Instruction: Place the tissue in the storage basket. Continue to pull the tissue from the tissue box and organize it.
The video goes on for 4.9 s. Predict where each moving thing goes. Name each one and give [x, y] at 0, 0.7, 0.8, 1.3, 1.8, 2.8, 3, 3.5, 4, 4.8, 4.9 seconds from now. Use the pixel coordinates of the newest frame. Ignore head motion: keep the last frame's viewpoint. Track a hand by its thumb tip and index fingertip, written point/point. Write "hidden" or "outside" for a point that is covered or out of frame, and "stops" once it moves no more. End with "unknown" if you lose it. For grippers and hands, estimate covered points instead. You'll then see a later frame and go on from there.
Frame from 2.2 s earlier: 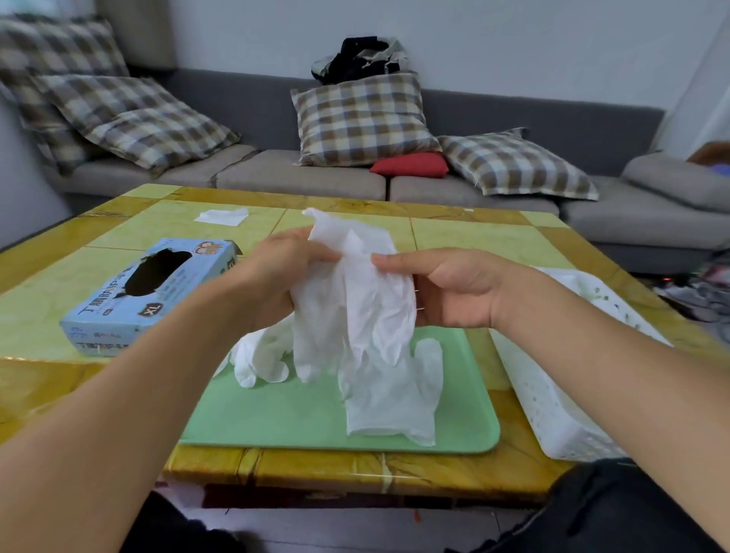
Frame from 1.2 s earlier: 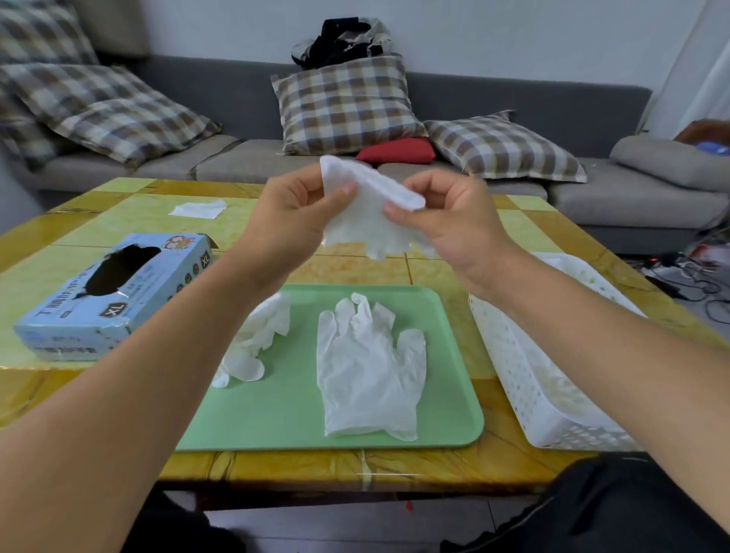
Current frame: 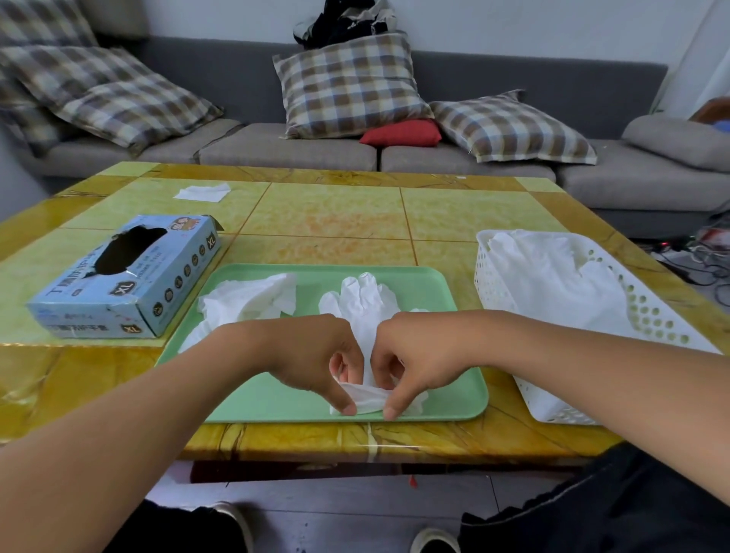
white disposable glove: [364, 336] [390, 296] [392, 289] [440, 220] [568, 218] [561, 267] [532, 294] [553, 267] stops
white disposable glove: hidden [388, 309] [392, 304] [459, 224] [626, 222] [620, 268] [569, 301] hidden hidden hidden hidden
white disposable glove: [242, 303] [242, 303] [242, 303] [242, 303] [242, 303] [242, 303] [242, 303] [238, 314] [247, 316] [316, 242] [332, 257]
white disposable glove: hidden hidden hidden hidden hidden hidden hidden hidden [192, 354] [204, 320] [251, 324]
left hand: [359, 412]/[358, 390] [384, 222]/[394, 213] [379, 189]/[390, 185] [454, 117]/[462, 128] [641, 92]/[612, 118] [606, 284]/[592, 286] [562, 322]/[547, 298] [250, 290]/[250, 266] [235, 347]/[241, 294] [238, 326]/[263, 301] [268, 303]/[283, 262]
right hand: [376, 414]/[388, 394] [400, 220]/[378, 233] [416, 151]/[355, 199] [491, 133]/[466, 138] [656, 110]/[621, 118] [591, 282]/[589, 271] [565, 352]/[527, 280] [278, 292]/[256, 265] [261, 290]/[280, 283] [334, 204]/[322, 206] [336, 211]/[328, 215]

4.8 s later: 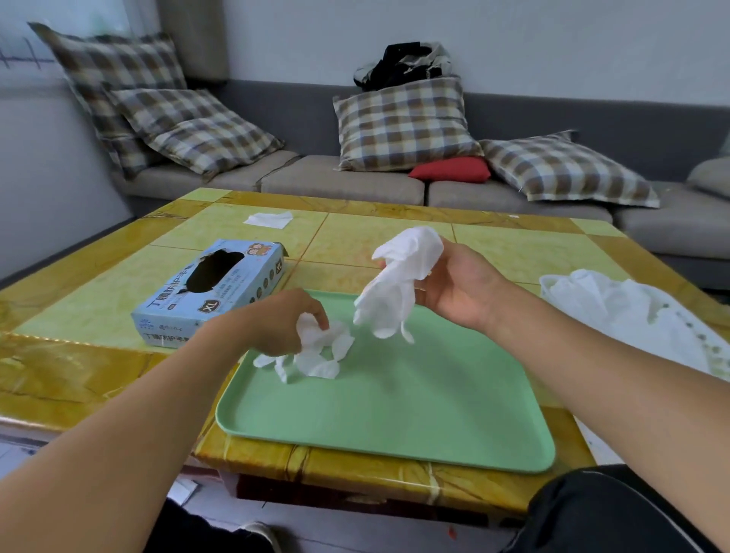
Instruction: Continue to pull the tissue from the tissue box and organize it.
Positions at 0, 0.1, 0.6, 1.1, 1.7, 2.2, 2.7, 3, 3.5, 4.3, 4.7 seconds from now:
white disposable glove: [397, 279] [408, 294] [435, 309] [436, 298] [428, 297] [432, 344] [438, 394] stops
white disposable glove: [310, 348] [375, 360] [375, 360] [375, 360] [375, 360] [375, 360] [323, 350] [305, 339] [311, 296] [378, 313] [402, 282]
left hand: [305, 348]/[329, 327] [340, 331]/[354, 293] [393, 267]/[403, 249] [437, 250]/[436, 251] [408, 256]/[439, 237] [410, 382]/[426, 381] [321, 365]/[319, 318] [307, 330]/[311, 332] [296, 278]/[322, 280] [324, 278]/[341, 253] [399, 254]/[406, 245]
right hand: [410, 244]/[395, 244] [410, 249]/[401, 252] [420, 294]/[412, 301] [455, 254]/[445, 256] [446, 256]/[444, 247] [456, 384]/[450, 375] [369, 357]/[365, 334] [323, 333]/[323, 309] [342, 288]/[339, 281] [423, 261]/[413, 240] [410, 257]/[397, 239]

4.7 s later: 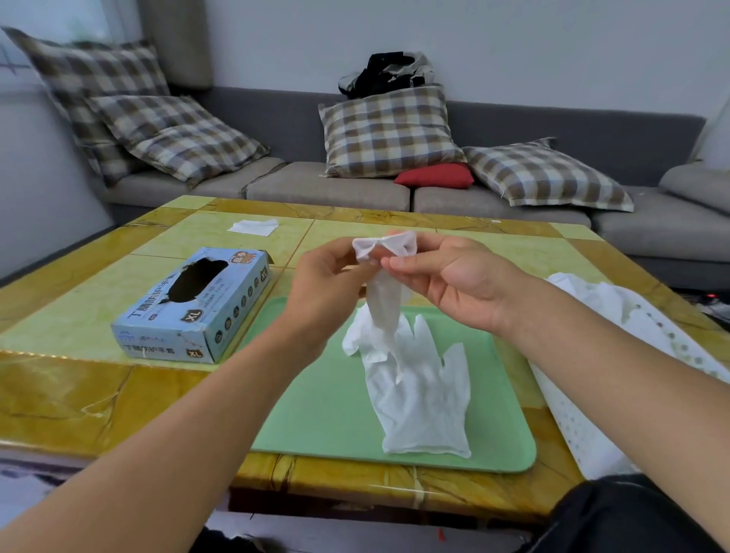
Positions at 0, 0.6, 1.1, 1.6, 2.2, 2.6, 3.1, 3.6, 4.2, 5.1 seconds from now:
white disposable glove: [419, 393] [419, 393] [419, 393] [419, 393] [419, 393] [412, 395] [418, 322] [454, 354] [658, 297] [636, 309]
white disposable glove: [380, 291] [405, 310] [420, 292] [434, 326] [439, 378] [438, 375] [466, 302] [563, 327] outside outside
left hand: [380, 262]/[387, 253] [354, 236]/[376, 256] [399, 255]/[398, 255] [390, 352]/[400, 346] [393, 416]/[404, 416] [371, 434]/[413, 405] [401, 248]/[410, 263] [457, 218]/[458, 243] [680, 200]/[667, 204] [626, 330]/[633, 324]
right hand: [390, 265]/[378, 247] [419, 256]/[397, 262] [420, 256]/[415, 251] [439, 348]/[434, 344] [455, 441]/[442, 427] [438, 429]/[441, 428] [439, 280]/[426, 296] [452, 291]/[424, 304] [694, 219]/[653, 220] [650, 333]/[642, 323]

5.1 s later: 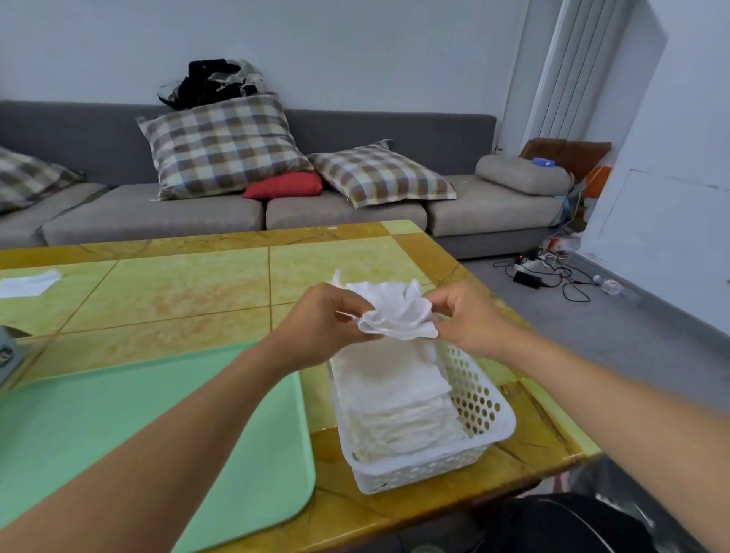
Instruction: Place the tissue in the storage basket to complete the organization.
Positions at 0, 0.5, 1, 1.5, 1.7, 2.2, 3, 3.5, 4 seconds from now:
white disposable glove: [390, 312] [391, 349] [385, 353] hidden hidden hidden hidden hidden hidden
white disposable glove: [390, 307] [388, 344] [388, 344] [399, 358] stops
left hand: [381, 336]/[384, 329] [411, 414]/[399, 399] [382, 347]/[368, 321] [389, 387]/[373, 341] [398, 401]/[380, 349] [378, 407]/[367, 325] [370, 417]/[362, 333] [365, 418]/[352, 376] [373, 441]/[359, 393]
right hand: [409, 330]/[404, 322] [427, 392]/[421, 385] [392, 396]/[383, 342] [398, 397]/[368, 300] [400, 414]/[364, 329] [404, 420]/[364, 316] [386, 419]/[357, 321] [398, 419]/[370, 328] [364, 443]/[368, 331]

